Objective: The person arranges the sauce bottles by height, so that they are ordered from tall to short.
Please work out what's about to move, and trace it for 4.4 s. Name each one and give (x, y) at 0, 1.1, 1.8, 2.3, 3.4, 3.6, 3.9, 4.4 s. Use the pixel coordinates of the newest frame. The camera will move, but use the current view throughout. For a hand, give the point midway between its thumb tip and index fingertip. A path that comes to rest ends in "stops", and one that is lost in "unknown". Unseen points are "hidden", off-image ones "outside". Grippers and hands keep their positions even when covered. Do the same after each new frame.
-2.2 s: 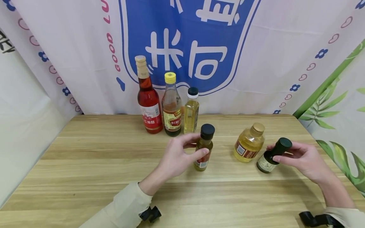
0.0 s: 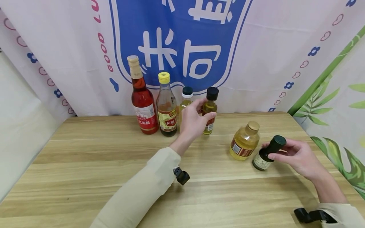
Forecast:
left hand: (207, 106) (207, 109) (207, 109) (207, 110) (207, 107) (212, 110) (230, 122) (244, 132)

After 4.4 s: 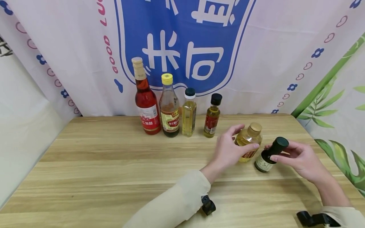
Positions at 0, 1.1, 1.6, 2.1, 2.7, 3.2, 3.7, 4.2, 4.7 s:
squat yellow oil bottle with gold cap: (248, 142) (248, 142) (248, 143) (248, 143) (247, 142) (247, 142) (242, 129) (239, 122) (238, 120)
left hand: (246, 133) (245, 136) (245, 137) (245, 137) (245, 138) (244, 137) (239, 126) (235, 118) (234, 117)

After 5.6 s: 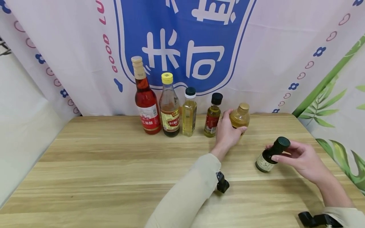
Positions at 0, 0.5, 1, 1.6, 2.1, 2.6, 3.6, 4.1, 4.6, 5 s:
small dark green bottle: (271, 155) (272, 155) (272, 155) (272, 155) (272, 155) (272, 155) (272, 155) (274, 151) (274, 144) (275, 138)
right hand: (266, 151) (266, 151) (266, 151) (266, 151) (266, 151) (266, 151) (267, 150) (268, 146) (269, 141) (271, 135)

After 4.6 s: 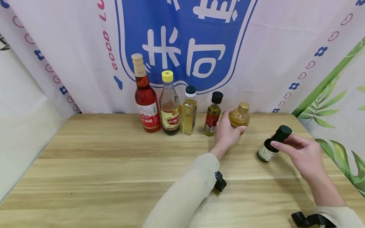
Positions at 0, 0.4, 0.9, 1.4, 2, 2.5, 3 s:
small dark green bottle: (273, 144) (275, 138) (272, 128) (264, 123) stops
right hand: (268, 141) (271, 134) (267, 124) (258, 117) (256, 119) stops

